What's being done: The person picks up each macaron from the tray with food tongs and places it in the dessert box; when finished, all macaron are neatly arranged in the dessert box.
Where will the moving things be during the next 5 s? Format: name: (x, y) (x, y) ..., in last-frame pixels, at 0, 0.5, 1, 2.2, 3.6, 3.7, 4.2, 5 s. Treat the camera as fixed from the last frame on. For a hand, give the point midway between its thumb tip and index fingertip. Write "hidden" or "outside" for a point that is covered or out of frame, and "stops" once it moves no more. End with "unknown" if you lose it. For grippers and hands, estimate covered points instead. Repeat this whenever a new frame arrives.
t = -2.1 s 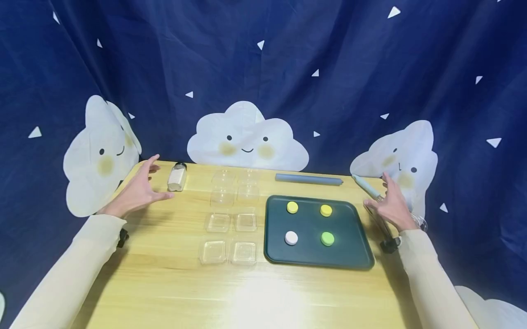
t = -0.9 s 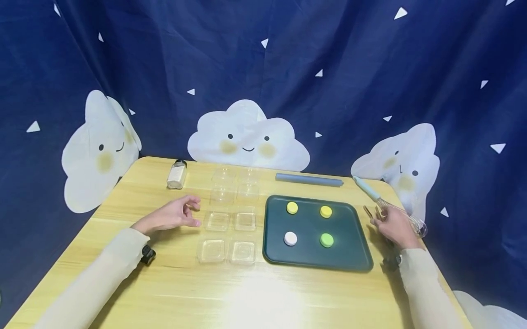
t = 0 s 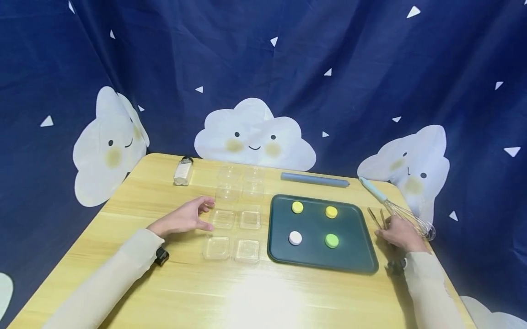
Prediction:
metal food tongs: (381, 223) (380, 223) (381, 223) (380, 196) (315, 203) (314, 206) stops
right hand: (381, 235) (381, 230) (383, 228) (385, 198) (318, 207) (316, 209) stops

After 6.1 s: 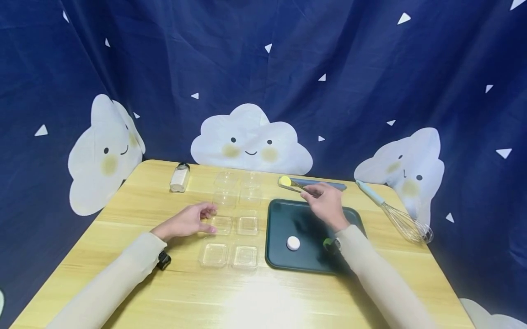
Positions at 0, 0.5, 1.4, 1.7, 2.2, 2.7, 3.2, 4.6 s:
metal food tongs: (299, 187) (277, 186) (240, 212) (236, 217) (233, 220) (232, 219) (232, 220) (238, 212)
yellow macaron: (285, 182) (262, 181) (225, 211) (222, 218) (218, 221) stops
right hand: (302, 191) (280, 190) (241, 214) (238, 219) (234, 222) (233, 220) (233, 222) (241, 212)

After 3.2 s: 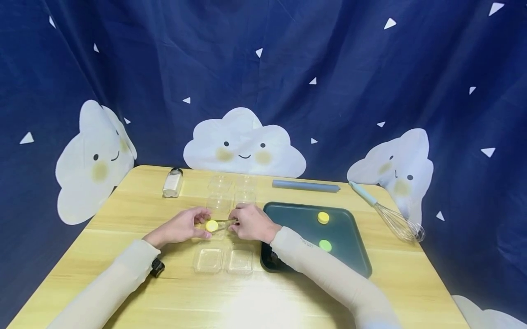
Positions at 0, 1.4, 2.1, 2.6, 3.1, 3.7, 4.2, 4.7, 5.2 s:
metal food tongs: (226, 224) (232, 216) (278, 194) (307, 189) (328, 197) (339, 215) (338, 221) stops
left hand: (209, 225) (208, 223) (219, 213) (237, 220) (236, 223) stops
right hand: (227, 226) (235, 215) (280, 197) (310, 193) (332, 201) (343, 220) (341, 224) stops

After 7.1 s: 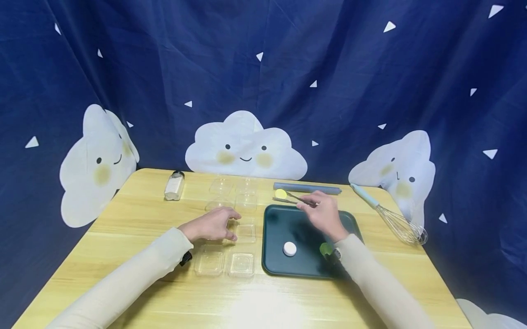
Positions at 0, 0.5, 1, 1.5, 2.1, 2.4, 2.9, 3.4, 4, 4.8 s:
metal food tongs: (295, 200) (275, 210) (263, 226) (260, 228) (259, 228) (260, 228) (260, 226) (269, 218) (290, 215) (308, 232)
yellow macaron: (281, 195) (260, 207) (249, 226) (245, 230) stops
right hand: (297, 202) (277, 213) (264, 227) (259, 231) (259, 230) (259, 229) (261, 228) (270, 221) (292, 219) (310, 238)

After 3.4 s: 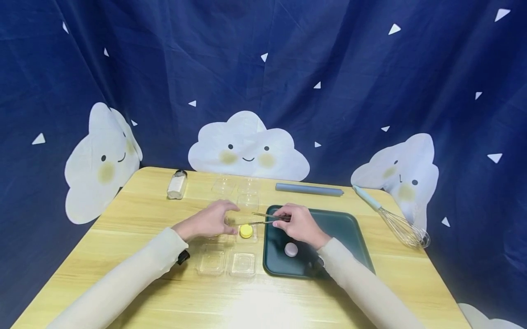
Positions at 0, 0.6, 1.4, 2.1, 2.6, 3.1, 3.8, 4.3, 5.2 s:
metal food tongs: (271, 218) (292, 215) (310, 233) (311, 245) (308, 249) (309, 249) (308, 249) (307, 248) (301, 226)
pale pink macaron: (291, 249) (291, 249) (291, 249) (291, 249) (291, 249) (291, 249) (290, 248) (290, 247) (284, 221)
left hand: (237, 222) (226, 226) (204, 246) (205, 258) stops
right hand: (272, 221) (294, 220) (312, 239) (313, 249) (311, 252) (310, 253) (310, 251) (310, 250) (304, 229)

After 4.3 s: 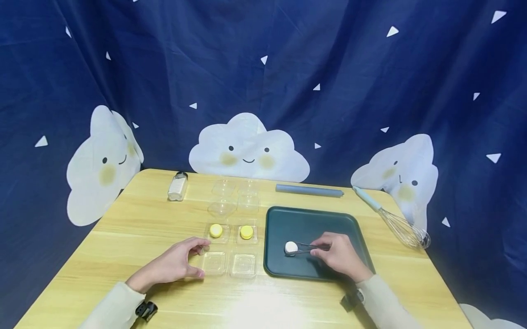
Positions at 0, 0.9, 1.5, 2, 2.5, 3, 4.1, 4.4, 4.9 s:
metal food tongs: (308, 249) (302, 227) (288, 222) (260, 232) (242, 251) (235, 258) (230, 258) stops
pale pink macaron: (291, 248) (284, 222) (270, 217) (242, 229) (224, 252) (218, 262) (214, 263) stops
right hand: (310, 251) (304, 229) (289, 224) (261, 234) (244, 252) (237, 260) (231, 259) stops

